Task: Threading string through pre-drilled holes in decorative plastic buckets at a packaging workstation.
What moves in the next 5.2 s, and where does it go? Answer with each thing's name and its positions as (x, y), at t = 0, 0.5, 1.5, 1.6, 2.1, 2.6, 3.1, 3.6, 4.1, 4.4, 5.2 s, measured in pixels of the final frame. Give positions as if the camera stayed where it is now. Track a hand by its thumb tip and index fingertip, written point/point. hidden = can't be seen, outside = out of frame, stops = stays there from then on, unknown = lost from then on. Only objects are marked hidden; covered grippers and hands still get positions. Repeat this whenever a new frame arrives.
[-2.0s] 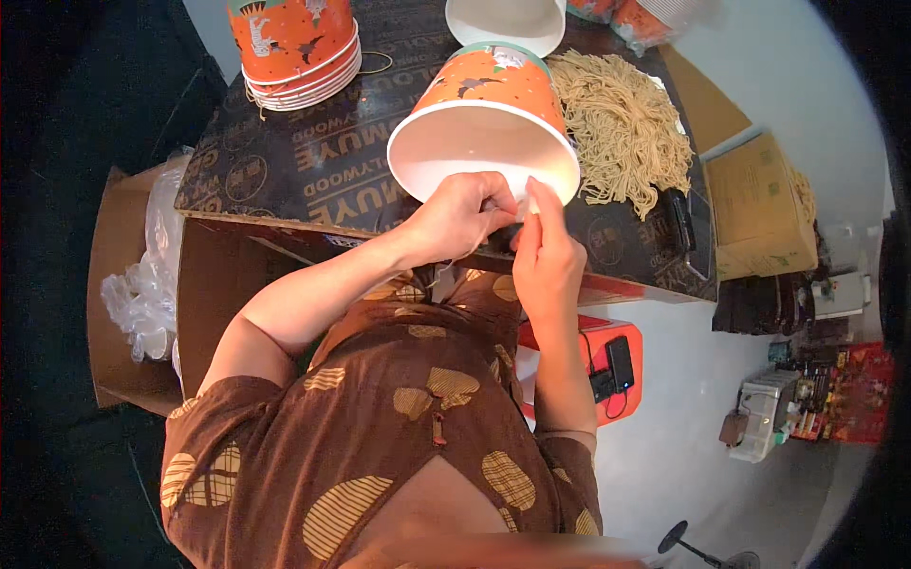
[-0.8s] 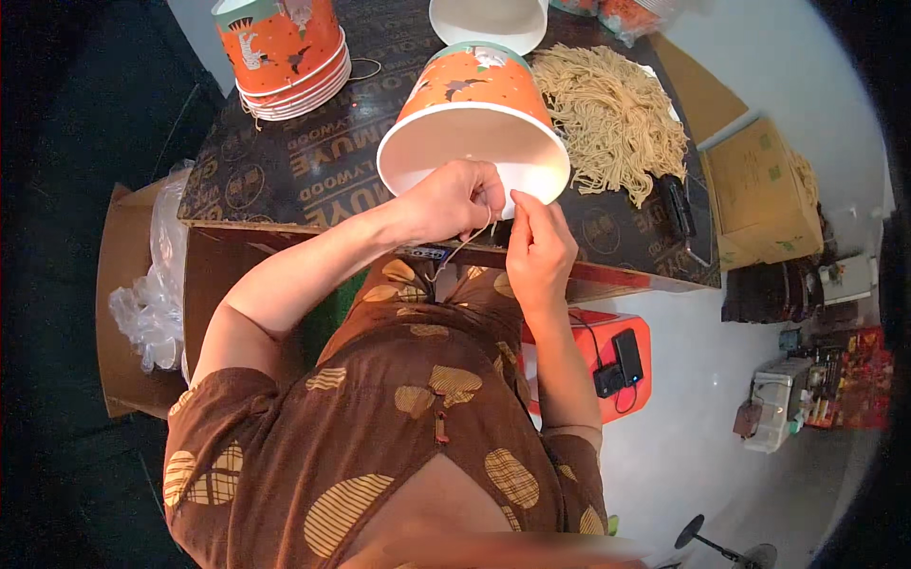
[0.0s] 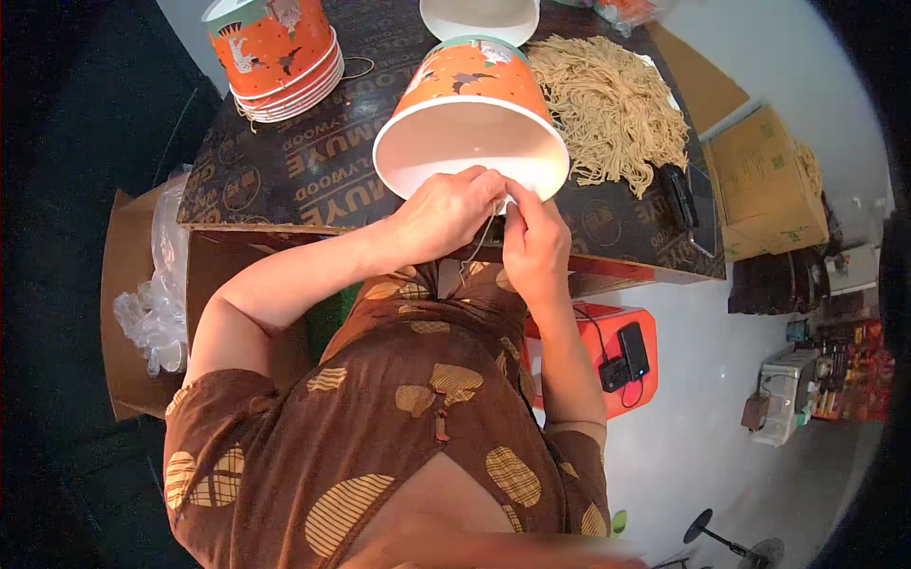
orange Halloween bucket: (471, 117) (474, 113) (451, 107) (448, 107) (448, 108) (439, 106) (441, 106) (459, 107) (448, 108) (450, 112) (439, 109)
piece of beige string: (481, 239) (479, 235) (473, 230) (472, 228) (481, 223) (480, 245) (490, 203) (485, 258) (494, 233) (473, 244) (474, 239)
left hand: (494, 203)/(491, 194) (491, 198)/(488, 193) (469, 194)/(460, 196) (471, 195)/(466, 197) (486, 187)/(477, 194) (487, 183)/(475, 191) (487, 185)/(474, 193) (484, 203)/(486, 197) (484, 191)/(479, 198) (489, 193)/(485, 204) (473, 194)/(481, 187)
right hand: (515, 205)/(513, 180) (509, 211)/(514, 200) (501, 205)/(510, 201) (502, 203)/(510, 200) (506, 200)/(514, 198) (498, 202)/(507, 196) (498, 214)/(506, 201) (500, 199)/(507, 203) (510, 224)/(520, 216) (485, 212)/(504, 190) (495, 196)/(502, 194)

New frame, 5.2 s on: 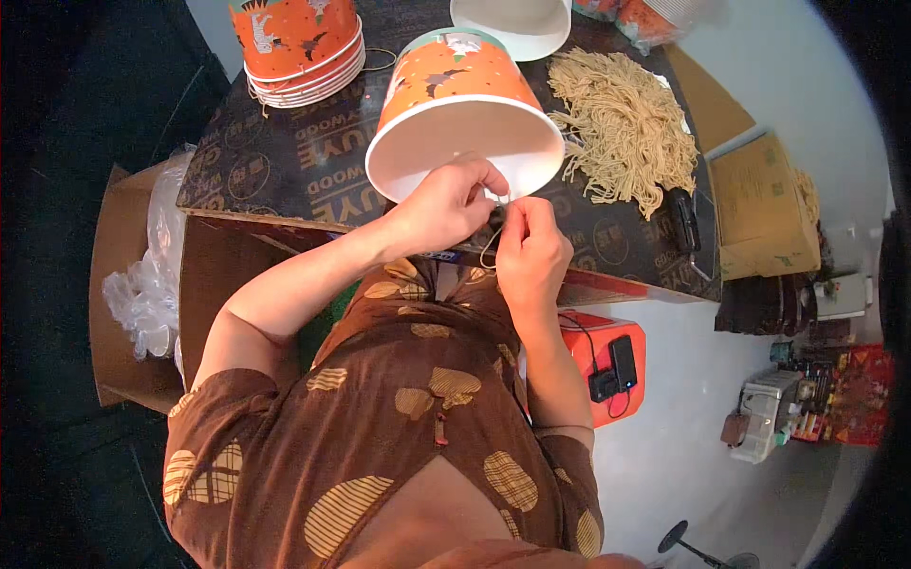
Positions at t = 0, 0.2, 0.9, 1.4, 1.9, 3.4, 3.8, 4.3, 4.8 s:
orange Halloween bucket: (463, 112) (471, 111) (483, 113) (486, 113) (497, 117) (509, 123) (507, 123) (490, 115) (491, 115)
left hand: (490, 202)/(497, 195) (486, 210)/(491, 201) (490, 211)/(487, 209) (490, 211)/(487, 208) (490, 207)/(489, 206) (477, 209)/(485, 210) stops
right hand: (511, 206)/(518, 205) (509, 208)/(517, 208) (510, 219)/(523, 204) (515, 224)/(520, 212) (508, 219)/(516, 202) (509, 211)/(504, 210) (504, 215)/(501, 217) stops

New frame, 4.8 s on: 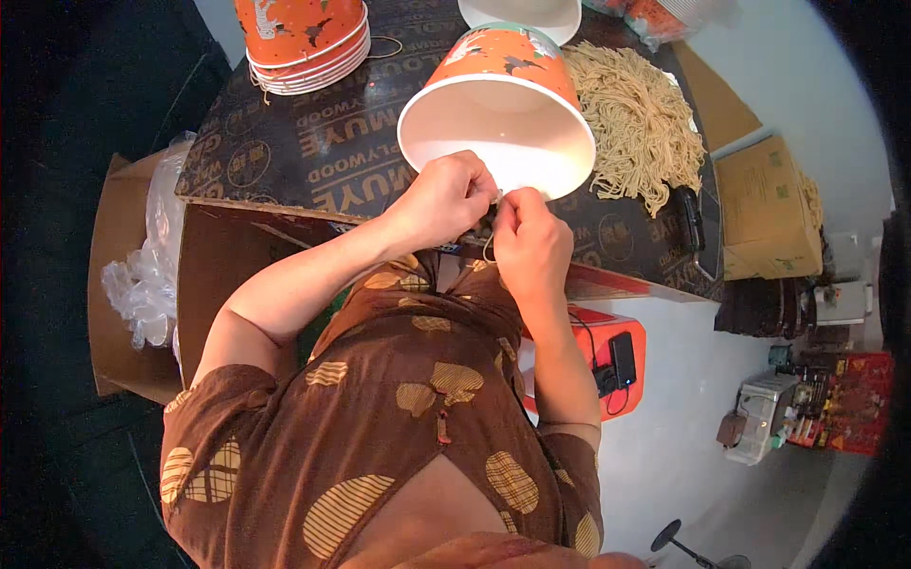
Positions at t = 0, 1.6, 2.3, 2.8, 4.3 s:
orange Halloween bucket: (497, 105) (493, 106) (497, 104) (469, 89) (381, 92)
piece of beige string: (487, 243) (496, 205) (494, 212) (513, 195) (532, 220)
left hand: (487, 192)/(484, 195) (486, 195)/(484, 197) (485, 183)/(486, 169) (512, 77)/(510, 55) (335, 141)/(367, 133)
right hand: (503, 203)/(510, 204) (499, 215)/(512, 218) (500, 236)/(506, 241) (506, 241)/(513, 226) (634, 219)/(632, 201)

